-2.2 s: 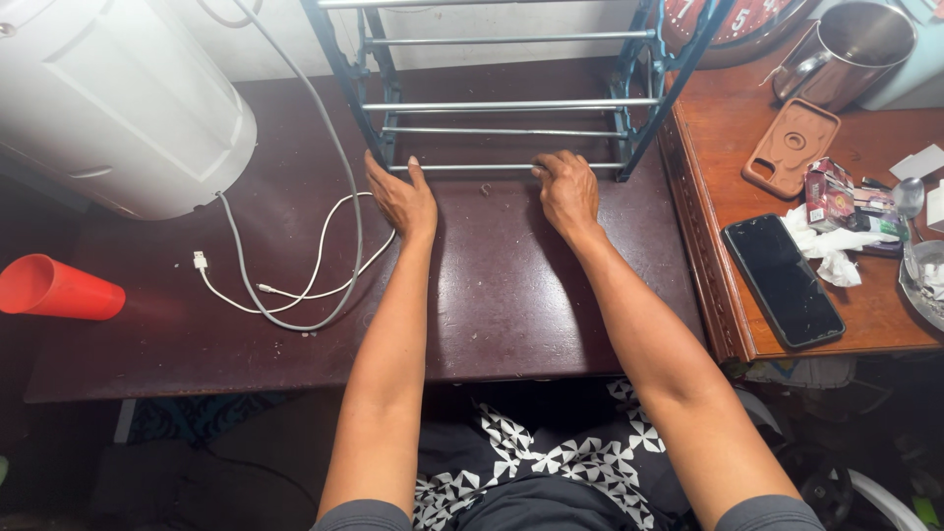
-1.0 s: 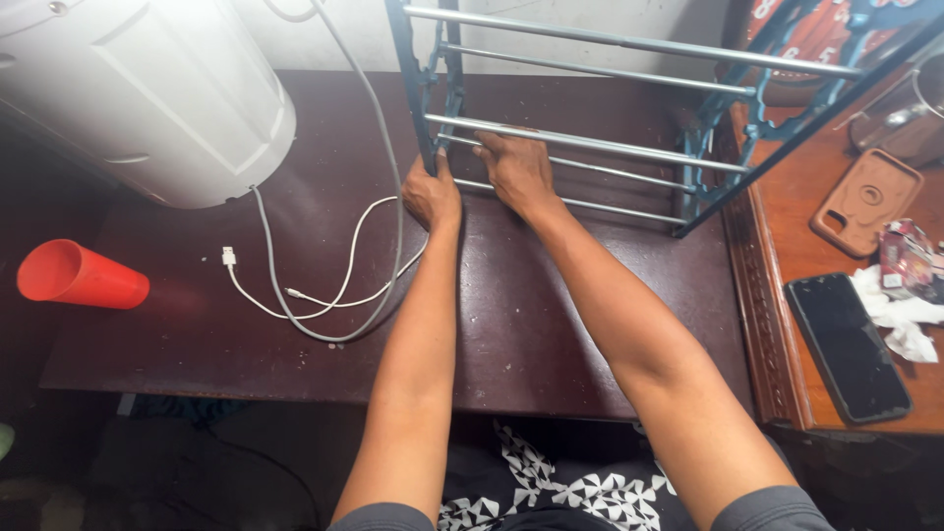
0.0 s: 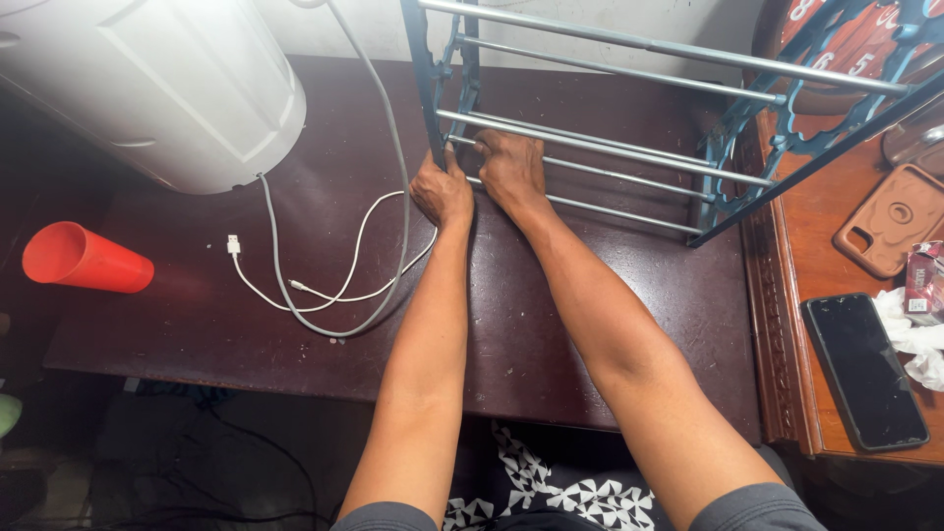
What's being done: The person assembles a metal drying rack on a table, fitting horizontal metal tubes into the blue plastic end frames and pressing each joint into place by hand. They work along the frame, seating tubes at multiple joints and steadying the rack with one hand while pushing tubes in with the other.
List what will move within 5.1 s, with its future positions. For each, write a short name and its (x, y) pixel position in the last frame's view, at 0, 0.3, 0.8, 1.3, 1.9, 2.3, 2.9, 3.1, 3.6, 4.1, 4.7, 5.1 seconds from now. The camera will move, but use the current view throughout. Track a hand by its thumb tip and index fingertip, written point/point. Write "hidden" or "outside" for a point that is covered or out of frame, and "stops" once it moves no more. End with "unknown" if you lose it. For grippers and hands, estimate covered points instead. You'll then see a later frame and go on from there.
metal drying rack with blue end frames: (605, 118) (606, 116) (604, 113) (605, 112) (604, 111) (608, 111) (617, 102) (619, 104) (611, 108) (613, 111) stops
right hand: (482, 147)/(479, 143) (481, 146)/(479, 138) (468, 187)/(469, 172) (467, 180)/(473, 175) (464, 176)/(467, 174) (467, 183)/(465, 170) (466, 172)/(471, 172) (467, 170)/(470, 170) (468, 176)/(468, 172) (467, 176)/(475, 179) (468, 181)/(475, 178) (467, 172)/(475, 178)

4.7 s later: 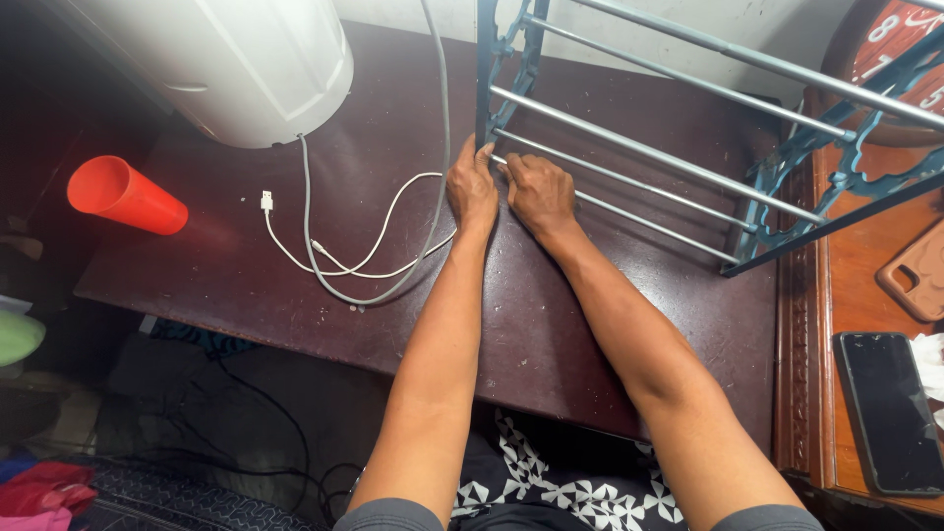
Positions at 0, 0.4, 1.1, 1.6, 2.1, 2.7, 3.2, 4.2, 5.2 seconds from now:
right hand: (502, 169)/(510, 167) (502, 160)/(509, 167) (497, 171)/(513, 178) (503, 174)/(511, 172) (512, 142)/(512, 130) (514, 147)/(515, 134) (505, 141)/(502, 129) (512, 147)/(503, 131) (539, 113)/(532, 106)

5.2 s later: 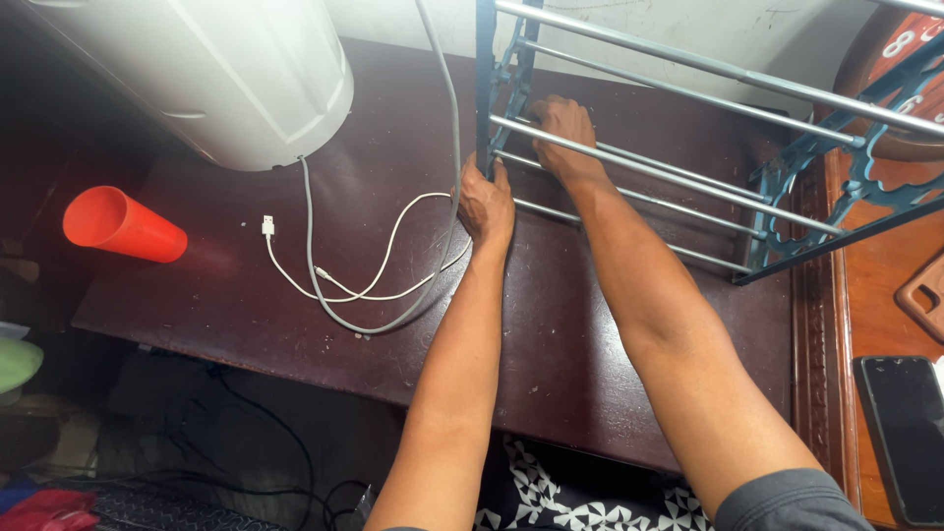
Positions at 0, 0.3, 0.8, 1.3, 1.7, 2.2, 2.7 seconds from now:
right hand: (541, 126)/(534, 119) (527, 122)/(528, 119) (541, 136)/(529, 125) (520, 111)/(529, 122) (538, 128)/(530, 128) (514, 115)/(521, 123) (521, 130)/(520, 124)

